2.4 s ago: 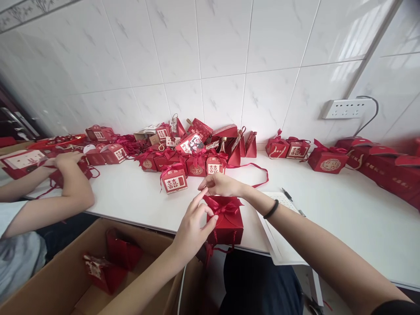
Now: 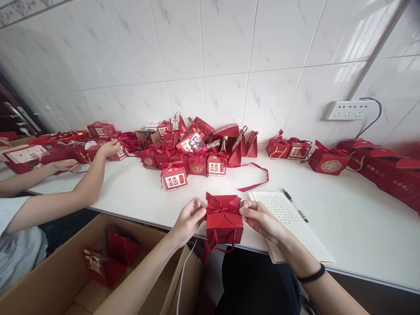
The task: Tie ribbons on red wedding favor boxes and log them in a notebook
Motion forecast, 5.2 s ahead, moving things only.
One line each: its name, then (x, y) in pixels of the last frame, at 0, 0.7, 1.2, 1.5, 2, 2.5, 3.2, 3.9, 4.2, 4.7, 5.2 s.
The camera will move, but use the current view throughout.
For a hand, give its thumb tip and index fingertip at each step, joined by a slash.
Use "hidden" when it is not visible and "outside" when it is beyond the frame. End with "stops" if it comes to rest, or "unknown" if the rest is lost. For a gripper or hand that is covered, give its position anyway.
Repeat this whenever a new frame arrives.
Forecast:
left hand: (208, 208)/(198, 210) (212, 211)/(207, 200) (219, 191)/(221, 195) (239, 193)/(240, 192) (214, 212)/(213, 213) (220, 203)/(211, 208) (209, 209)/(208, 209) (209, 200)/(197, 212) (211, 199)/(201, 209) (207, 202)/(203, 213) (207, 196)/(200, 209)
right hand: (239, 210)/(246, 215) (242, 203)/(245, 203) (236, 234)/(230, 238) (225, 249)/(218, 253) (218, 245)/(218, 207) (229, 236)/(217, 222) (230, 234)/(218, 220) (243, 189)/(249, 213) (231, 198)/(244, 213) (238, 205)/(247, 220) (237, 214)/(239, 188)

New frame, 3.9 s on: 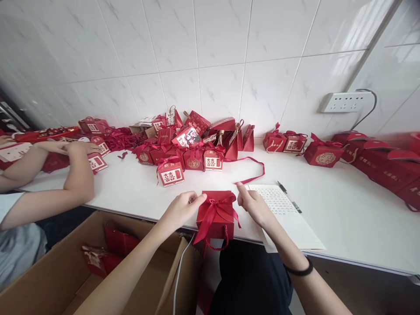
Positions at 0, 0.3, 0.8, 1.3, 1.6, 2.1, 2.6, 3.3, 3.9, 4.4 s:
red favor box with ribbon bow: (217, 215) (216, 215) (218, 214) (218, 214) (217, 214) (219, 207) (222, 207) (219, 213) stops
left hand: (205, 194)/(193, 207) (206, 193)/(197, 203) (203, 196)/(199, 207) (203, 190)/(196, 203) (205, 193)/(203, 192) (214, 198)/(214, 197) (217, 202)/(218, 204) (206, 192)/(197, 204) (203, 194)/(197, 207) (205, 192)/(199, 204)
right hand: (238, 183)/(244, 206) (226, 191)/(239, 206) (233, 198)/(242, 213) (231, 208)/(234, 182) (223, 223)/(228, 184) (207, 226)/(200, 222) (199, 226)/(195, 229) (224, 183)/(239, 198) (231, 190)/(239, 204) (230, 212)/(231, 184)

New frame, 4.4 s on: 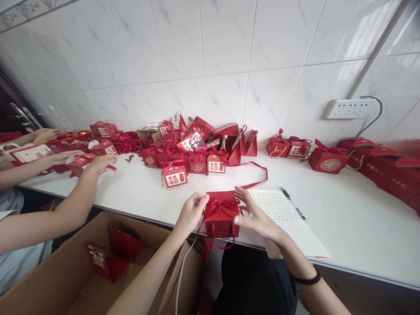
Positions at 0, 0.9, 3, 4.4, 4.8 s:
red favor box with ribbon bow: (222, 215) (252, 215) outside (153, 274) hidden
black and clear pen: (293, 203) (293, 203) (293, 203) (293, 203) (319, 185)
left hand: (207, 195)/(202, 206) (234, 233)/(242, 215) outside (159, 287)/(139, 269) unknown
right hand: (232, 215)/(234, 188) (246, 238)/(282, 188) unknown

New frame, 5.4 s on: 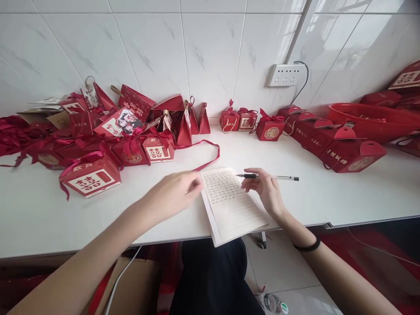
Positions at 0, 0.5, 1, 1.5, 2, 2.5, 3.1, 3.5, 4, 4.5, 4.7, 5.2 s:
black and clear pen: (269, 177) (262, 178) (260, 180) (261, 178) (256, 177) (263, 183) (262, 187) (242, 195) stops
long red satin ribbon: (218, 148) (218, 148) (218, 148) (218, 148) (218, 148) (218, 148) (218, 148) (216, 150) (213, 148) (195, 159) (190, 174) (236, 155)
left hand: (211, 180)/(209, 186) (239, 191)/(231, 183) (240, 192)/(233, 184) (241, 193)/(234, 183) (240, 193)/(233, 184) (233, 182)/(229, 184) (228, 173)/(225, 176) (206, 165)/(204, 170) (203, 169)/(201, 169) (196, 165)/(199, 160) (194, 165)/(199, 168) (188, 163)/(195, 161)
right hand: (259, 170)/(248, 175) (239, 185)/(248, 192) (242, 189)/(250, 196) (243, 186)/(251, 194) (243, 188)/(251, 195) (247, 180)/(245, 180) (265, 180)/(255, 171) (257, 175)/(250, 168) (216, 159)/(212, 162) (192, 165)/(192, 168) (174, 181)/(180, 188) (238, 122)/(240, 127)

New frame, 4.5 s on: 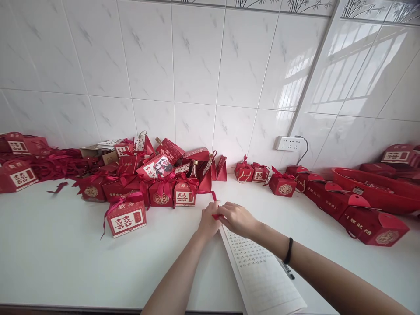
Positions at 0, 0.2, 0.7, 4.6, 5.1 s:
long red satin ribbon: (215, 206) (211, 222) (259, 209) (228, 207) (228, 207)
left hand: (220, 214)/(223, 208) (218, 213)/(222, 216) (212, 210)/(218, 209) unknown
right hand: (220, 215)/(219, 217) (214, 232)/(216, 239) (283, 197)/(281, 198) unknown

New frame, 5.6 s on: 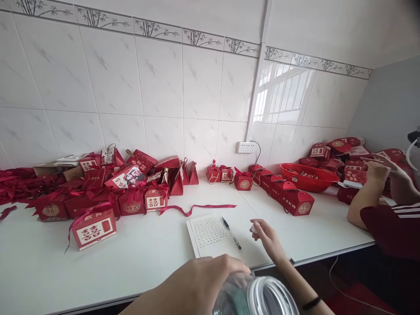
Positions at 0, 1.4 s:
clear plastic water bottle: (253, 297) (257, 272)
left hand: outside/(247, 276) (259, 312)/(260, 243)

